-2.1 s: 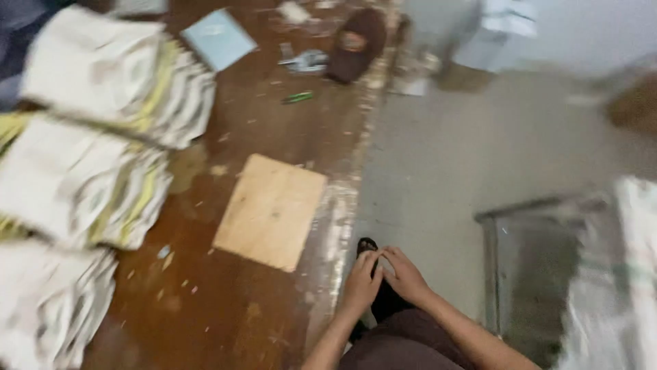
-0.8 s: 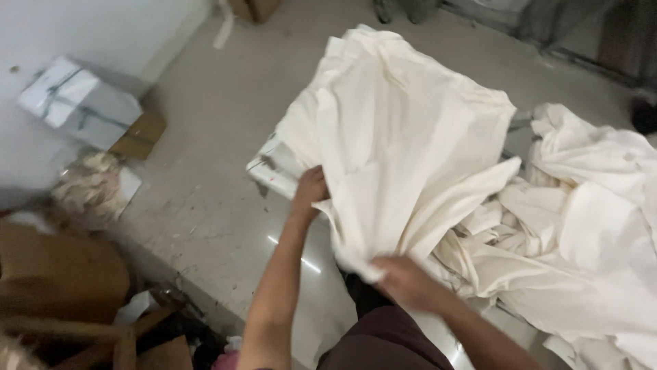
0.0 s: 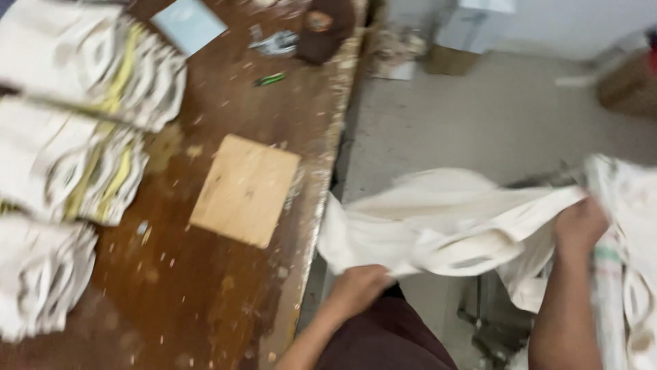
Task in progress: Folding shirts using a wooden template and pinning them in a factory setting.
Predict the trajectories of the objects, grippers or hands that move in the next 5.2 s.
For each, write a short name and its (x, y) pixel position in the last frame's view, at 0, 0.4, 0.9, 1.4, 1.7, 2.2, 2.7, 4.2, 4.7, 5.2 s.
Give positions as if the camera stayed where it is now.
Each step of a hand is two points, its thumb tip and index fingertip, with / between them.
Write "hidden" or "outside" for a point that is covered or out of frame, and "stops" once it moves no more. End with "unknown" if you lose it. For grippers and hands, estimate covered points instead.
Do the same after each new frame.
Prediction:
cream long-sleeved shirt: (452, 226) (325, 143) (198, 248) (190, 277) (196, 256) (201, 252) (196, 294) (234, 268) (200, 254) (165, 272)
wooden folding board: (244, 190) (244, 190) (244, 190) (244, 190) (244, 190) (236, 137) hidden outside stops
left hand: (388, 278)/(385, 281) (297, 246)/(297, 253) outside (151, 308)/(132, 306) (194, 281)/(180, 275) (239, 240)/(220, 235) (227, 337)/(219, 330) outside outside outside
right hand: (582, 207)/(575, 205) (309, 28)/(295, 25) (164, 303)/(140, 299) (193, 212)/(194, 190) (252, 169)/(244, 156) (247, 150)/(261, 129) unknown

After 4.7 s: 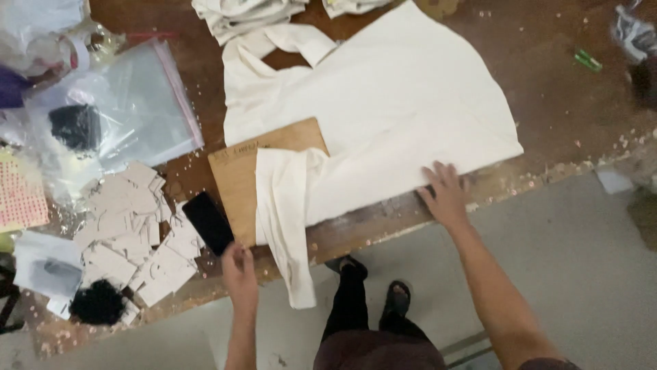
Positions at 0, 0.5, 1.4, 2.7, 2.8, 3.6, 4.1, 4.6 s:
cream long-sleeved shirt: (380, 128) (352, 111) (356, 97) (341, 144) (339, 149) (351, 143) (367, 143) (366, 157)
left hand: (250, 245)/(237, 237) (301, 230)/(305, 238) (238, 90)/(216, 93) (246, 181)/(260, 181) (273, 167)/(288, 169) (295, 187)/(288, 171) (436, 153)/(423, 131) (505, 156)/(500, 141)
right hand: (426, 178)/(434, 160) (327, 260)/(320, 239) (394, 19)/(384, 3) (372, 178)/(384, 189) (373, 219)/(388, 227) (267, 143)/(266, 126) (506, 77)/(511, 59) (462, 86)/(459, 89)

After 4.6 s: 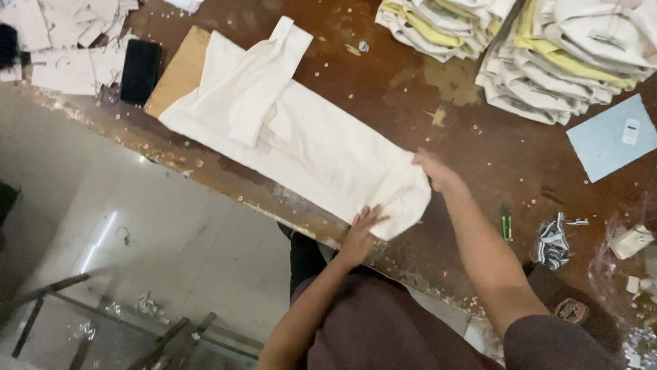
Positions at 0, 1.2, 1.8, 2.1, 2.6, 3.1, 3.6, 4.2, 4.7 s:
cream long-sleeved shirt: (293, 139) (256, 124) (271, 124) (260, 125) (263, 120) (269, 106) (271, 103) (246, 102) (246, 102)
wooden folding board: (181, 70) (181, 70) (283, 164) (305, 156) (299, 166) (326, 157) (406, 126) (407, 131) (407, 131)
left hand: (374, 230)/(383, 218) (150, 105)/(153, 113) (174, 155)/(174, 151) (202, 173)/(199, 167) (214, 162)/(211, 160) (239, 147)/(236, 149) (224, 135)/(223, 143) outside outside
right hand: (410, 163)/(408, 164) (175, 39)/(175, 28) (252, 47)/(253, 37) (286, 110)/(285, 102) (299, 118)/(317, 115) (319, 171)/(322, 171) (342, 128)/(364, 121) (170, 67)/(188, 50) (174, 64)/(190, 45)

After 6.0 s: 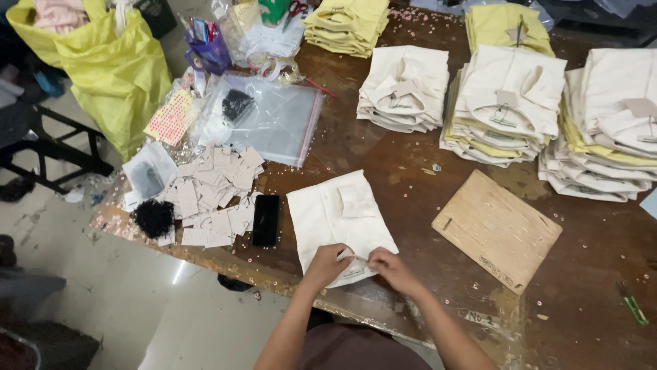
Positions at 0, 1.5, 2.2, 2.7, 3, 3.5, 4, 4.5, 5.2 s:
cream long-sleeved shirt: (341, 226) (350, 228) (348, 230) (348, 229) (348, 227) (346, 228) (345, 230) (346, 228) (347, 209)
beige paper hang tag: (356, 257) (395, 290) (389, 300) (370, 298) (362, 299) (362, 300) (362, 302) (365, 297) (352, 253)
left hand: (351, 260)/(353, 255) (364, 269)/(367, 268) (350, 251)/(349, 243) (368, 274)/(369, 251) (368, 275)/(373, 254) (368, 274)/(373, 255) (366, 273)/(372, 254) (370, 270)/(371, 254) (340, 243)/(343, 232)
right hand: (372, 261)/(372, 264) (365, 277)/(364, 274) (383, 288)/(384, 288) (374, 277)/(373, 272) (373, 279)/(371, 275) (373, 277)/(371, 273) (372, 276)/(370, 273) (371, 277)/(369, 273) (374, 240)/(376, 243)

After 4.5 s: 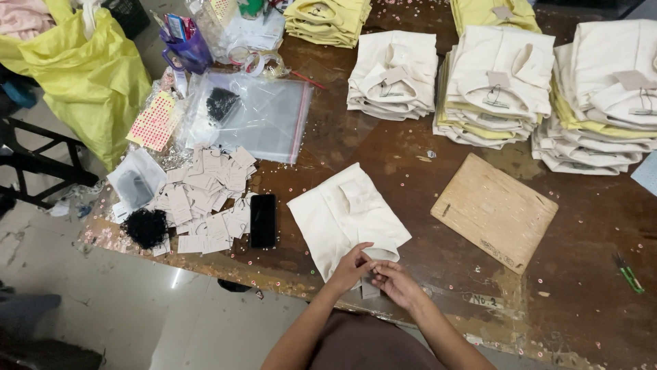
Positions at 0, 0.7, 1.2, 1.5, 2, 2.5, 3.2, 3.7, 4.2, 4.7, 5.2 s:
cream long-sleeved shirt: (347, 221) (346, 202) (344, 199) (371, 207) (524, 63) (513, 70) stops
beige paper hang tag: (371, 289) (355, 247) (343, 219) (375, 228) (520, 69) stops
left hand: (374, 262)/(374, 245) (341, 236)/(343, 225) (332, 218)/(309, 222) (375, 212)/(354, 206) (500, 49)/(474, 46) (418, 269)/(419, 265) outside outside outside outside outside
right hand: (375, 268)/(372, 264) (376, 231)/(378, 233) (371, 201)/(383, 197) (397, 205)/(402, 200) (563, 45)/(587, 42) (455, 284)/(454, 278) outside outside outside outside outside

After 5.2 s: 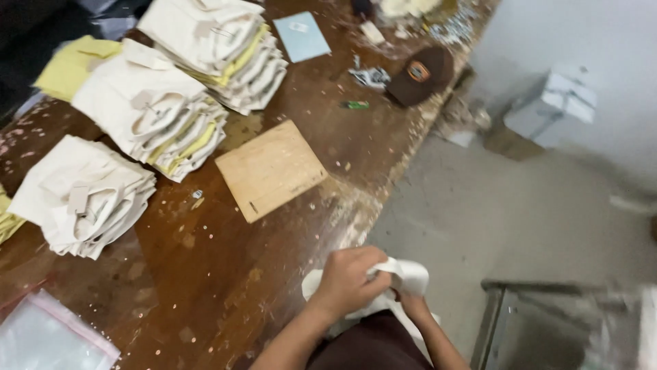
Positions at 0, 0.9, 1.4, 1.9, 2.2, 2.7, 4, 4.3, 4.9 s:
wooden folding board: (271, 171) (271, 171) (271, 171) (268, 131) (267, 132) (289, 109) (217, 314) stops
cream long-sleeved shirt: (385, 293) (280, 205) (260, 254) (251, 223) (248, 222) (257, 243) (275, 234) (272, 228) (259, 227)
left hand: (380, 269)/(384, 263) (268, 354)/(269, 361) (220, 302)/(200, 295) (237, 228)/(225, 219) (284, 194)/(273, 181) (244, 342)/(226, 340) outside outside outside
right hand: (397, 281)/(396, 276) (187, 230)/(179, 230) (279, 205)/(278, 188) (278, 129)/(282, 125) (266, 125)/(276, 120) (294, 95)/(295, 88) (366, 233)/(357, 241) (350, 213)/(347, 209) (316, 241)/(317, 224)

